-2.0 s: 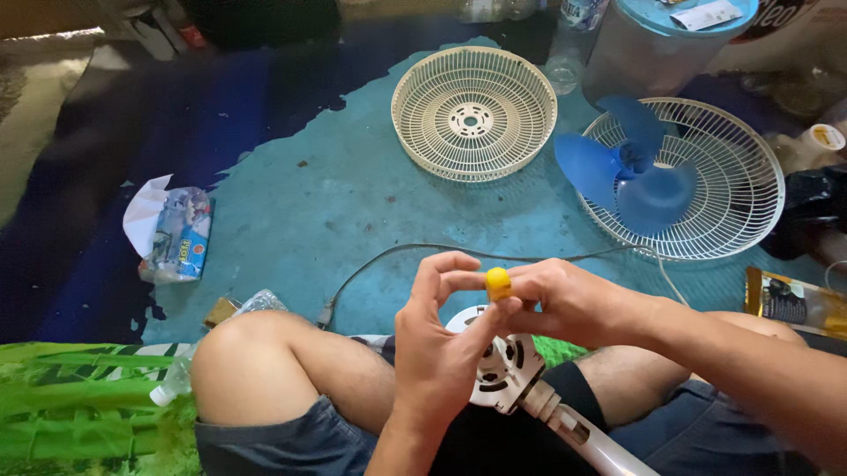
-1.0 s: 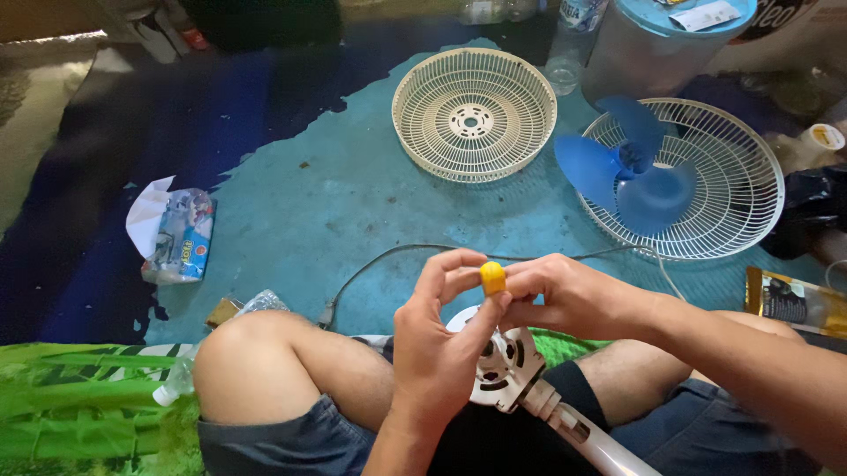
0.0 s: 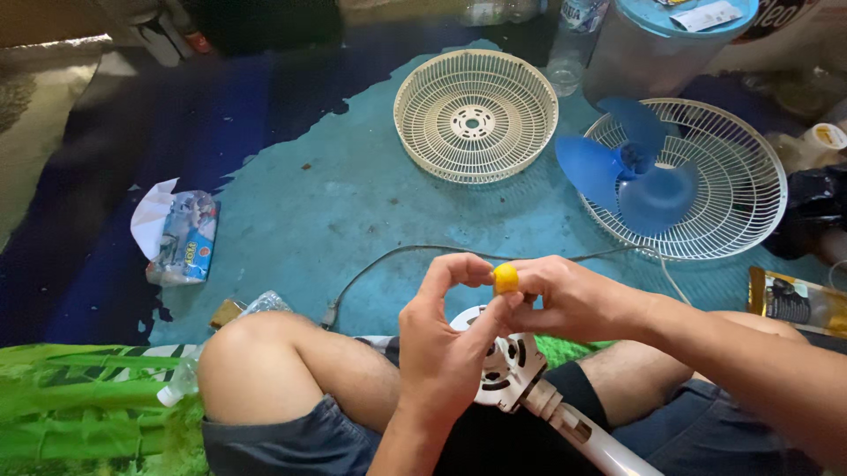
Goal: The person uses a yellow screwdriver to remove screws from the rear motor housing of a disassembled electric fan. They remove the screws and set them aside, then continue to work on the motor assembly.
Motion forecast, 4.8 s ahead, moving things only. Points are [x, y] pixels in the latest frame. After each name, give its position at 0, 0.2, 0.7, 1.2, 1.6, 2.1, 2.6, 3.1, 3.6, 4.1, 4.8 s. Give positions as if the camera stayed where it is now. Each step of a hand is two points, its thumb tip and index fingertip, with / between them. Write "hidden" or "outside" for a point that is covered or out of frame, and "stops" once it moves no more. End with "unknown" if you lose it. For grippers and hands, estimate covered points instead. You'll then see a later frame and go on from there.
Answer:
left hand: [513, 292]/[487, 267] [512, 299]/[491, 262] [519, 306]/[490, 249] [511, 301]/[491, 278] [519, 302]/[497, 274] [515, 299]/[498, 271] [518, 302]/[501, 267] [512, 298]/[486, 254] [519, 303]/[486, 253] stops

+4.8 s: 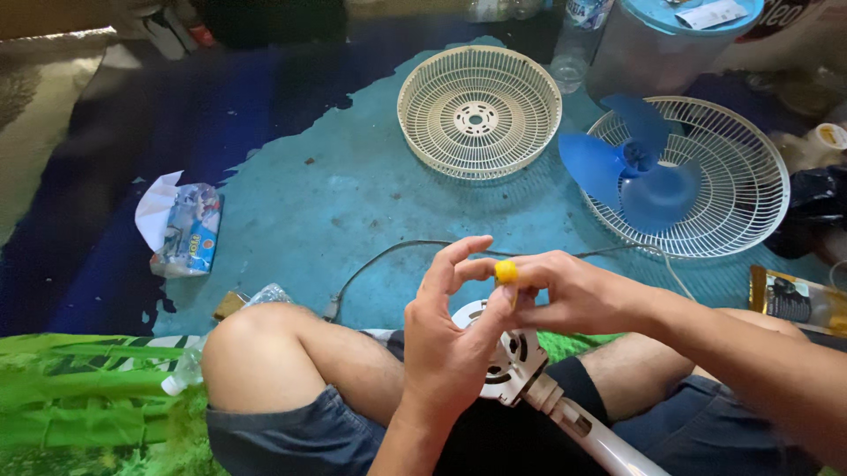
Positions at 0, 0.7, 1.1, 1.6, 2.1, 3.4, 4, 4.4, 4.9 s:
yellow-handled screwdriver: [507, 282] [499, 286] [488, 284] [497, 282] [496, 285] [481, 285] [480, 282] [492, 277] [491, 278]
left hand: [508, 294]/[483, 243] [518, 291]/[487, 243] [508, 288]/[480, 241] [516, 291]/[483, 243] [522, 295]/[480, 241] [503, 287]/[470, 240] [504, 283]/[483, 241] [497, 279]/[486, 247] [491, 281]/[480, 257]
right hand: [505, 327]/[503, 309] [500, 325]/[507, 306] [501, 325]/[503, 308] [499, 324]/[507, 308] [498, 326]/[504, 309] [498, 327]/[496, 314] [496, 318]/[493, 302] [494, 315]/[477, 295] [497, 309]/[470, 282]

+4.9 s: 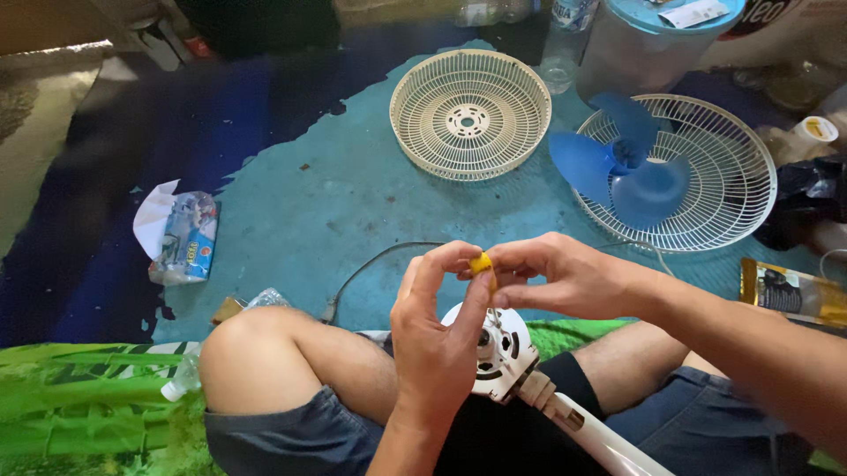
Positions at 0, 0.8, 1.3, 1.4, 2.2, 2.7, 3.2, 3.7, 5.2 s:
left hand: [486, 278]/[474, 254] [484, 283]/[465, 266] [487, 282]/[474, 264] [492, 281]/[481, 270] [487, 279]/[482, 259] [502, 289]/[484, 266] [500, 289]/[483, 273] [487, 282]/[476, 254] [529, 320]/[492, 246]
right hand: [493, 305]/[466, 279] [490, 307]/[484, 289] [493, 306]/[476, 288] [488, 308]/[483, 290] [496, 293]/[469, 275] [500, 296]/[472, 272] [494, 302]/[474, 278] [494, 287]/[471, 273] [496, 279]/[470, 270]

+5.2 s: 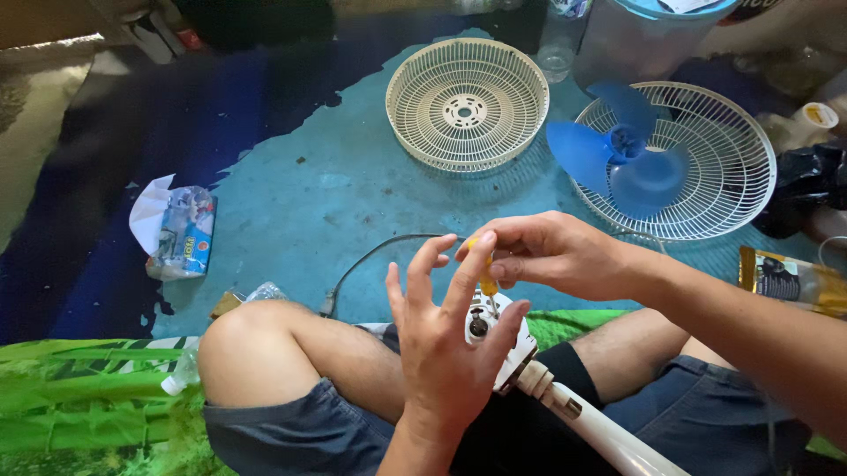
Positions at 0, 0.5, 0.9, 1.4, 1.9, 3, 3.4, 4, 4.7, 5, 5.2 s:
left hand: [525, 311]/[487, 237] [517, 300]/[484, 234] [507, 299]/[478, 238] [502, 297]/[480, 238] [511, 301]/[477, 239] [528, 308]/[487, 235] [528, 309]/[480, 238] [526, 306]/[481, 235] [522, 305]/[474, 236] [527, 308]/[482, 234] [528, 310]/[487, 235]
right hand: [492, 270]/[466, 262] [489, 273]/[476, 262] [493, 281]/[468, 257] [490, 283]/[478, 261] [491, 287]/[480, 269] [491, 280]/[477, 263] [492, 284]/[478, 267] [493, 283]/[473, 272] [492, 283]/[473, 277] [491, 278]/[472, 269] [485, 282]/[483, 266]

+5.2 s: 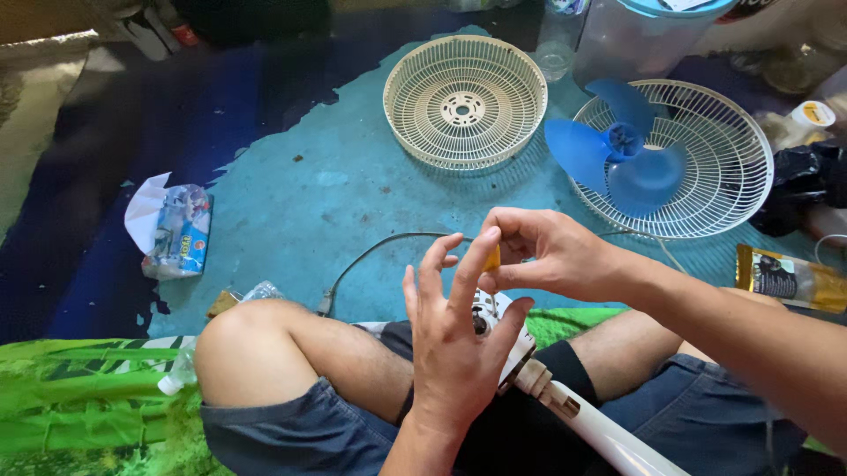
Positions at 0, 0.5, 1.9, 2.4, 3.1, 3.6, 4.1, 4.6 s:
left hand: [528, 307]/[488, 231] [520, 306]/[477, 232] [516, 300]/[471, 231] [525, 320]/[462, 240] [523, 302]/[488, 226] [522, 298]/[489, 228] [525, 304]/[497, 227] [510, 297]/[486, 227]
right hand: [486, 279]/[483, 263] [491, 273]/[467, 262] [492, 273]/[468, 263] [491, 286]/[480, 268] [496, 271]/[473, 258] [495, 276]/[462, 254] [485, 283]/[483, 262] [493, 271]/[476, 251]

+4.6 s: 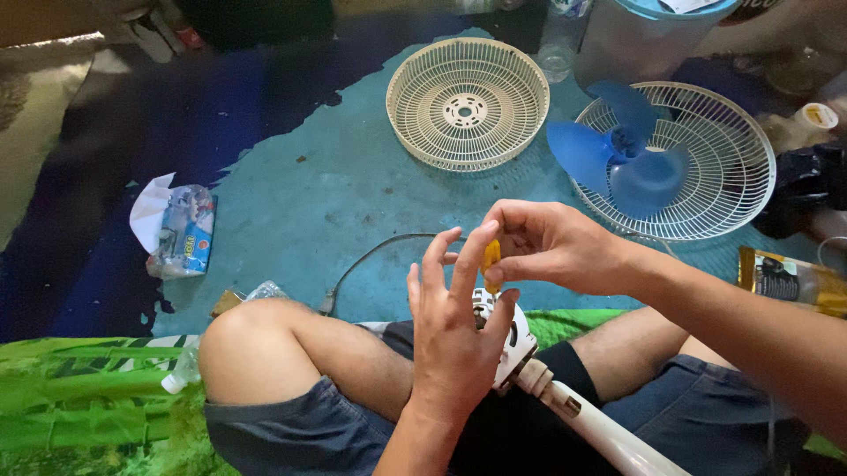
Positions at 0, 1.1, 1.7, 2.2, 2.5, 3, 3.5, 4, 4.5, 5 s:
yellow-handled screwdriver: [492, 268] [490, 269] [489, 268] [489, 266] [488, 264] [490, 263] [488, 248] [490, 267] stops
left hand: [511, 296]/[486, 226] [519, 296]/[489, 222] [517, 304]/[487, 228] [516, 302]/[485, 228] [509, 302]/[479, 228] [509, 303]/[480, 234] [529, 318]/[501, 234] [528, 300]/[495, 224] [523, 299]/[485, 217] [518, 297]/[488, 221]
right hand: [493, 270]/[477, 250] [495, 273]/[475, 257] [496, 274]/[467, 255] [497, 277]/[471, 260] [491, 275]/[472, 257] [494, 282]/[476, 266] [492, 280]/[496, 264] [497, 272]/[475, 257] [495, 270]/[474, 251] [495, 275]/[480, 258]

